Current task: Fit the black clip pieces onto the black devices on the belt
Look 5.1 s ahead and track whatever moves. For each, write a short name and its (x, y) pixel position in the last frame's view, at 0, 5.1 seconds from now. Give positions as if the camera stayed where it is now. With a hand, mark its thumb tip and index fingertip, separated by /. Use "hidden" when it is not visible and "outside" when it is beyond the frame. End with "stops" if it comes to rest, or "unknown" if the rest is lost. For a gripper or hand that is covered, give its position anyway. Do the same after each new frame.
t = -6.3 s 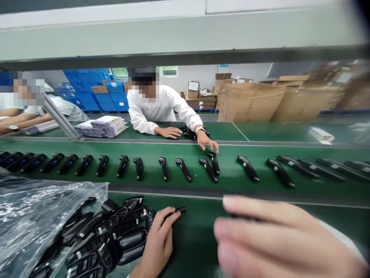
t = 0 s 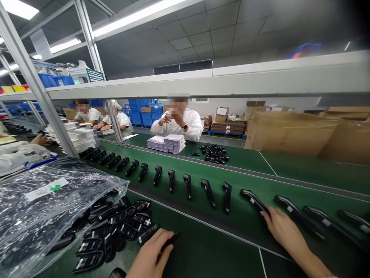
black clip piece: (171, 239) (222, 241)
left hand: (171, 244)/(180, 234) (230, 245)/(220, 242)

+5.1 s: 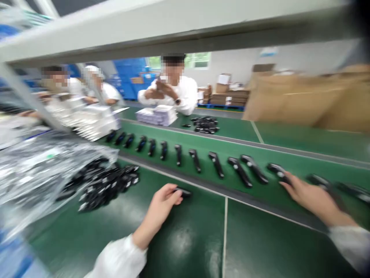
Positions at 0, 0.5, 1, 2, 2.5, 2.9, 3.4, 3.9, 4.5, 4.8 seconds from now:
bunch of black clip pieces: hidden hidden (134, 173) (216, 195) (241, 201) (240, 203) (238, 205) (250, 201) (253, 200) (256, 199)
black clip piece: (183, 192) (218, 216) hidden hidden hidden hidden hidden hidden hidden hidden
black clip piece: hidden hidden hidden hidden hidden (255, 188) (296, 192) hidden hidden hidden
left hand: (187, 195)/(182, 194) (215, 220)/(214, 219) (133, 176)/(134, 171) (223, 176)/(223, 185) (248, 177)/(248, 188) unknown

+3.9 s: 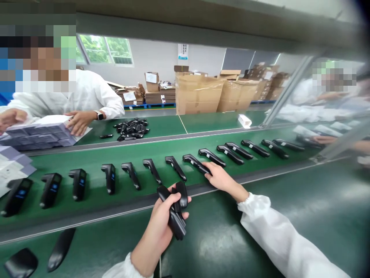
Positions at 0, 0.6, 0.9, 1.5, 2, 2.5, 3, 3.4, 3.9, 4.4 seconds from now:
bunch of black clip pieces: (175, 210) (179, 205) (181, 204) (179, 203) (212, 192) (234, 184) (234, 189) (234, 198) (242, 193) (238, 193)
black handheld device: (212, 158) (212, 158) (212, 158) (221, 153) (229, 147) (232, 143) (332, 137) stops
left hand: (181, 195)/(177, 185) (188, 193)/(182, 181) (190, 191)/(184, 181) (188, 192)/(182, 182) (220, 183)/(213, 177) (241, 173)/(232, 170) (240, 173)/(230, 167) (248, 185)/(246, 186) (258, 182)/(248, 178) (242, 173)/(240, 174)
right hand: (207, 173)/(201, 163) (205, 168)/(208, 156) (201, 164)/(204, 167) (227, 158)/(222, 156) (231, 155)/(231, 150) (230, 147)/(234, 143) (236, 160)/(230, 157) (231, 156)/(227, 151) (254, 164)/(253, 165) (240, 155)/(235, 149)

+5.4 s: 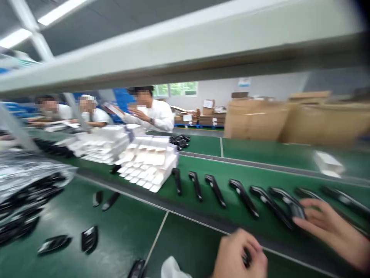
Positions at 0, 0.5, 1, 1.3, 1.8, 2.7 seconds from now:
bunch of black clip pieces: (247, 257) (260, 252) (274, 246) (303, 255) (305, 260) (283, 233)
black clip piece: hidden hidden (288, 259) (321, 239) (334, 217) hidden

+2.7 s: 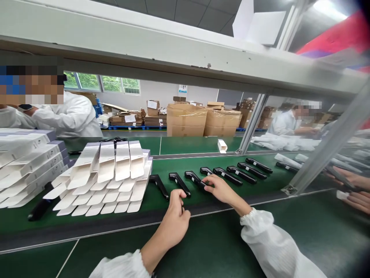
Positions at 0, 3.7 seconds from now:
left hand: (187, 211)/(187, 198) outside
right hand: (206, 189)/(202, 185) (127, 198)/(130, 188)

